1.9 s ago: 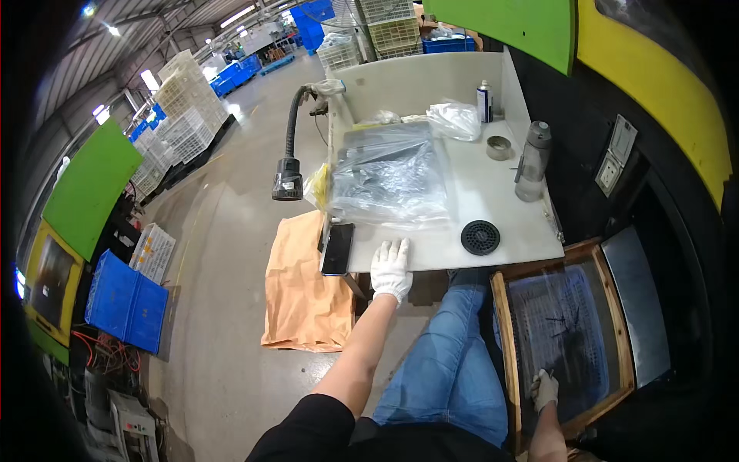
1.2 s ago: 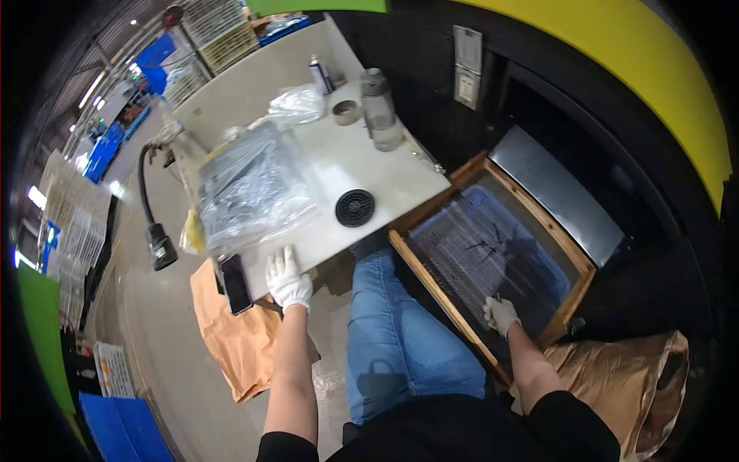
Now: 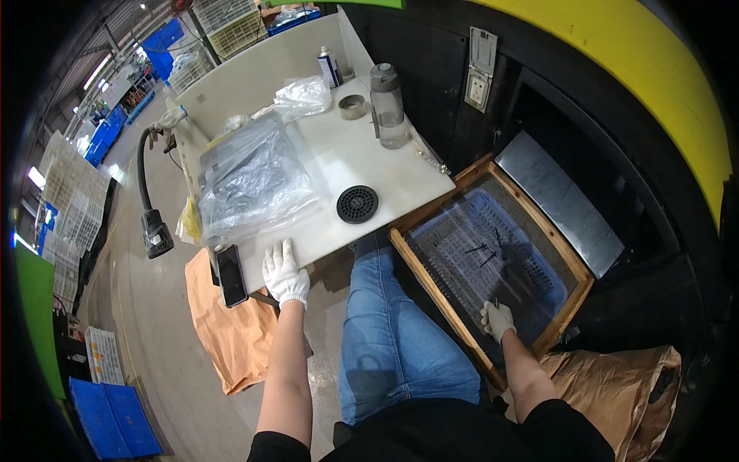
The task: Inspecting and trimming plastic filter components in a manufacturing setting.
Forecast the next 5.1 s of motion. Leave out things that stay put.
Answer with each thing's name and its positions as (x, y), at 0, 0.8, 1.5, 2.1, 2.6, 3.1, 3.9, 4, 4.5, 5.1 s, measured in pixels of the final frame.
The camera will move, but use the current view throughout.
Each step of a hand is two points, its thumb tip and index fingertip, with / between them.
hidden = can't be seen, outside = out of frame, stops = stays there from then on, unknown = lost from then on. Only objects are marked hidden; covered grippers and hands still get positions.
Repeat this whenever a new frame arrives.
round black plastic filter disc: hidden hidden (512, 339) (509, 323) (451, 307) (415, 353) (399, 338) (405, 352) (366, 224) (365, 203)
small metal trimming knife: (495, 301) (497, 305) (510, 307) (521, 309) (495, 295) (455, 318) (432, 320) hidden hidden hidden
left hand: (297, 270)/(286, 240) (298, 269)/(285, 240) (295, 267)/(285, 238) (323, 274)/(308, 251) (392, 318)/(393, 300) (396, 320)/(406, 306) (375, 320)/(373, 305) (393, 322)/(399, 312) (354, 205)/(351, 201) (369, 222)/(368, 190)
right hand: (488, 301)/(485, 311) (489, 303)/(486, 310) (545, 292)/(539, 296) (511, 331)/(529, 311) (477, 303)/(471, 312) (429, 318)/(421, 335) (409, 313)/(405, 323) (401, 328)/(405, 325) (438, 263)/(444, 255) (473, 267)/(477, 271)

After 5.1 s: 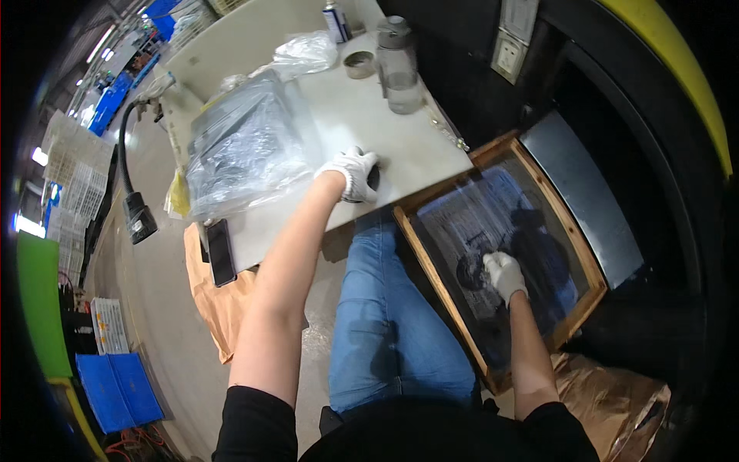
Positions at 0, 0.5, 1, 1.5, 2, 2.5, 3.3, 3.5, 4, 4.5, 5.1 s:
round black plastic filter disc: (475, 271) (471, 281) (403, 319) (400, 332) (401, 376) (337, 325) (380, 366) (393, 379) (408, 338) (342, 175) (371, 176)
small metal trimming knife: hidden (526, 277) (468, 301) (447, 307) (433, 333) (439, 340) (428, 343) (420, 324) (437, 290) (462, 275) (478, 265)
left hand: (370, 197)/(372, 160) (398, 254)/(400, 223) (389, 314)/(368, 271) (384, 319)/(374, 283) (397, 341)/(400, 336) (321, 292)/(327, 292) (343, 327)/(356, 308) (371, 322)/(385, 308) (393, 291)/(401, 278) (343, 158)/(331, 150) (374, 199)/(374, 162)
right hand: (483, 256)/(486, 260) (505, 271)/(498, 280) (444, 299)/(435, 302) (461, 294)/(445, 298) (445, 308)/(437, 285) (450, 315)/(446, 298) (395, 336)/(386, 334) (382, 332)/(379, 340) (418, 293)/(399, 292) (492, 294)/(506, 297) (481, 270)/(486, 262)

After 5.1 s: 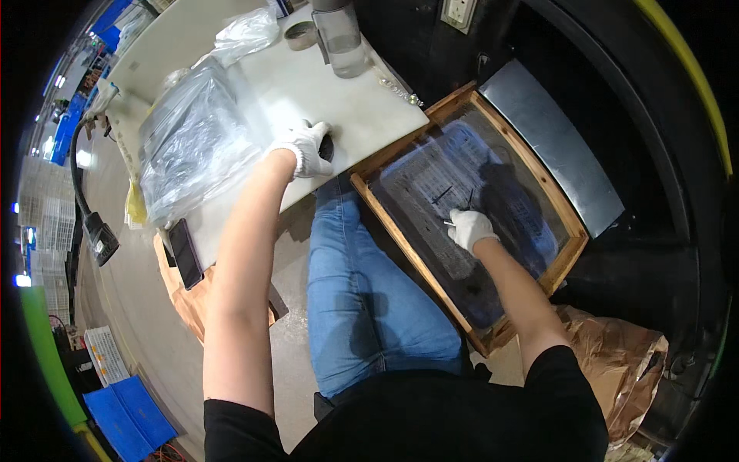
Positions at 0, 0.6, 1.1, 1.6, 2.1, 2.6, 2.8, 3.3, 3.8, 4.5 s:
small metal trimming knife: (449, 224) (446, 192) (483, 208) (467, 193) hidden hidden hidden (673, 336) (485, 266) hidden
bunch of thin black plastic scraps: (456, 201) (455, 189) (474, 200) (467, 193) (444, 192) (530, 210) (651, 292) hidden hidden hidden
left hand: (327, 170)/(324, 131) (329, 171)/(325, 131) (332, 170)/(326, 130) (331, 169)/(326, 131) (333, 168)/(326, 131) (329, 167)/(324, 129) (326, 165)/(319, 108) (387, 256)/(381, 206) (247, 333)/(251, 329) (255, 334)/(254, 320)
right hand: (453, 230)/(457, 221) (441, 197)/(449, 201) (478, 210)/(491, 212) (458, 200)/(470, 198) (439, 206)/(449, 201) (513, 217)/(520, 219) (638, 284)/(636, 288) (662, 336)/(662, 335) (475, 274)/(473, 269) (465, 260)/(464, 261)

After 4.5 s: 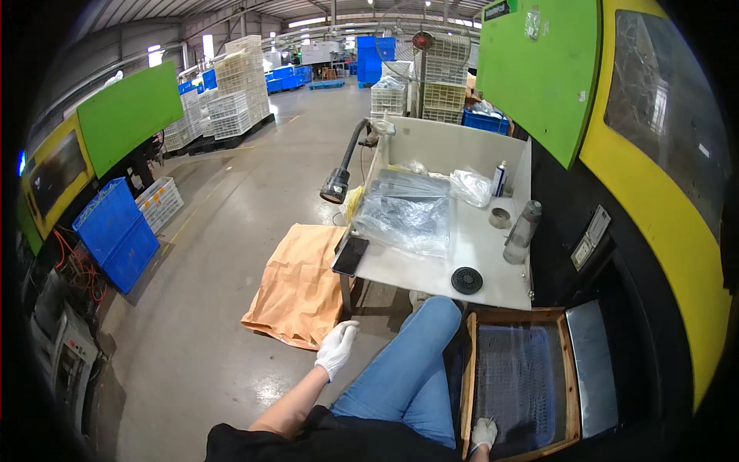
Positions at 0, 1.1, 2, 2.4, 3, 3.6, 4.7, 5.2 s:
left hand: (354, 329)/(357, 324) (499, 365)/(500, 365) (485, 351)/(486, 357) (490, 359)/(491, 366) (492, 359)/(491, 367) (531, 363)/(531, 369) (494, 353)/(497, 356) (490, 348)/(496, 357)
right hand: (481, 420)/(479, 421) (488, 425)/(484, 427) (492, 422)/(487, 430) stops

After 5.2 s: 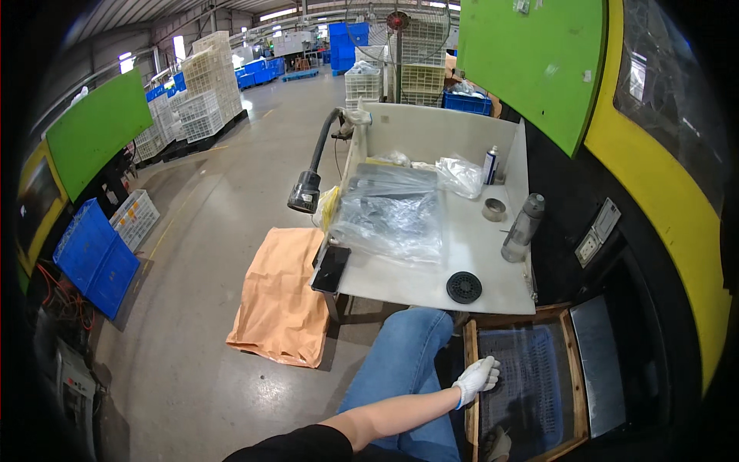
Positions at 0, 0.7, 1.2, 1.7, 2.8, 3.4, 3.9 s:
round black plastic filter disc: hidden hidden hidden hidden (493, 379) (492, 387) (529, 370)
left hand: (492, 358)/(500, 365) (491, 373)/(494, 378) (493, 371)/(496, 374) (492, 367)/(495, 372) (489, 363)/(491, 366) (487, 363)/(490, 366) (505, 404)/(515, 384)
right hand: (499, 424)/(493, 431) (492, 428)/(489, 433) (494, 428)/(490, 433) (502, 430)/(498, 431) (545, 434)/(534, 441) (519, 416)/(507, 425) (544, 394)/(537, 410)

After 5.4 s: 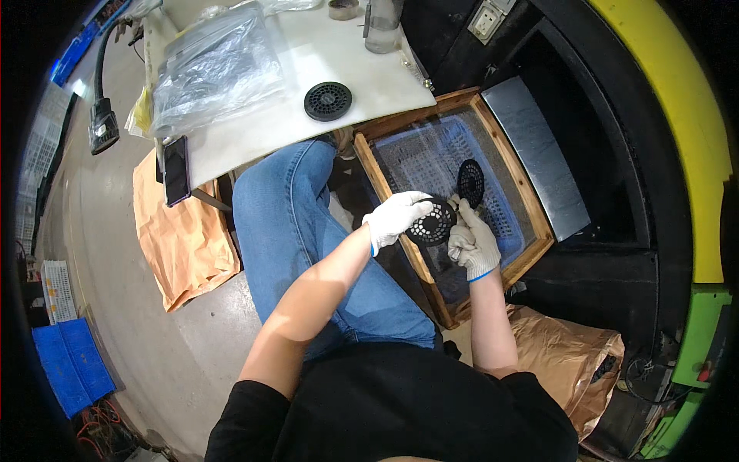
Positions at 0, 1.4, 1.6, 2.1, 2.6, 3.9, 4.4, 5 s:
round black plastic filter disc: (430, 221) (426, 193) (422, 199) (419, 225) (424, 206) (404, 193) (444, 218) (408, 168)
round black plastic filter disc: (470, 182) hidden hidden hidden hidden hidden hidden (430, 208)
small metal trimming knife: (455, 208) (454, 205) (453, 213) (432, 196) (449, 210) (438, 191) (439, 185) (440, 180)
left hand: (431, 208)/(438, 207) (410, 176)/(409, 162) (412, 176)/(416, 162) (419, 188)/(424, 189) (415, 181)/(425, 184) (387, 164)/(402, 166) (437, 222)/(443, 187) (401, 169)/(409, 168)
right hand: (467, 201)/(457, 201) (450, 208)/(449, 212) (440, 213)/(440, 221) (447, 187)/(444, 177) (428, 208)/(434, 204) (452, 173)/(454, 159) (459, 187)/(457, 188) (454, 182)/(453, 187)

